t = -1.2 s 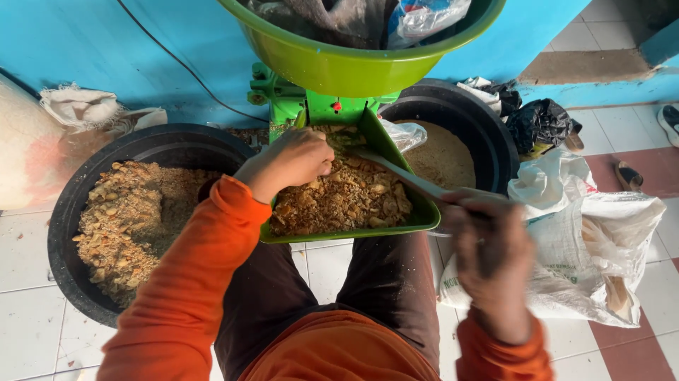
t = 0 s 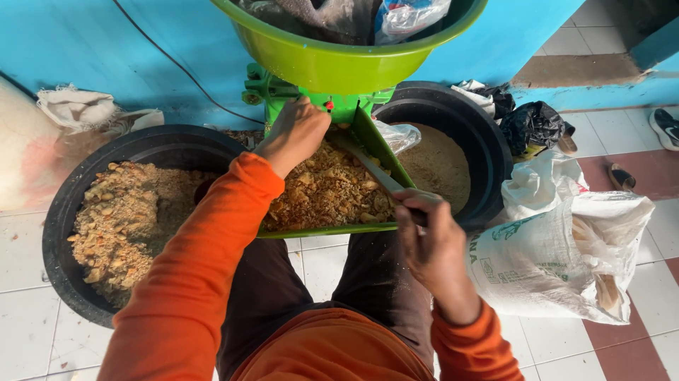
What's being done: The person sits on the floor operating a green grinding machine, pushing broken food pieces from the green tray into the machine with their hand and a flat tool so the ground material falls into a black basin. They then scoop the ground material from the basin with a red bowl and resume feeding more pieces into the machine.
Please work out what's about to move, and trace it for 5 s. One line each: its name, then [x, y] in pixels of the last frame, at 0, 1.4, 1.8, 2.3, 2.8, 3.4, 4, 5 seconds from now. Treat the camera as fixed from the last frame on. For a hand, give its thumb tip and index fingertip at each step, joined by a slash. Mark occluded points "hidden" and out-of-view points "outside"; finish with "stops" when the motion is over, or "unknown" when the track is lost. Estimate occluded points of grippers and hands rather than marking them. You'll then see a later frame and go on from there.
long flat wooden spatula: [382, 177] [421, 182] [380, 168] [417, 185] [390, 186] [351, 175] [346, 171] [362, 165]
left hand: [308, 123]/[308, 132] [297, 177]/[295, 180] [306, 202]/[297, 194] [299, 171]/[293, 177] [295, 140]/[294, 150] [307, 167]/[297, 164] [311, 160]/[301, 152] [315, 150]/[293, 164]
right hand: [404, 210]/[416, 205] [465, 205]/[480, 200] [400, 201]/[412, 197] [455, 212]/[470, 206] [427, 215]/[442, 212] [374, 207]/[387, 206] [363, 212]/[371, 205] [375, 198]/[384, 194]

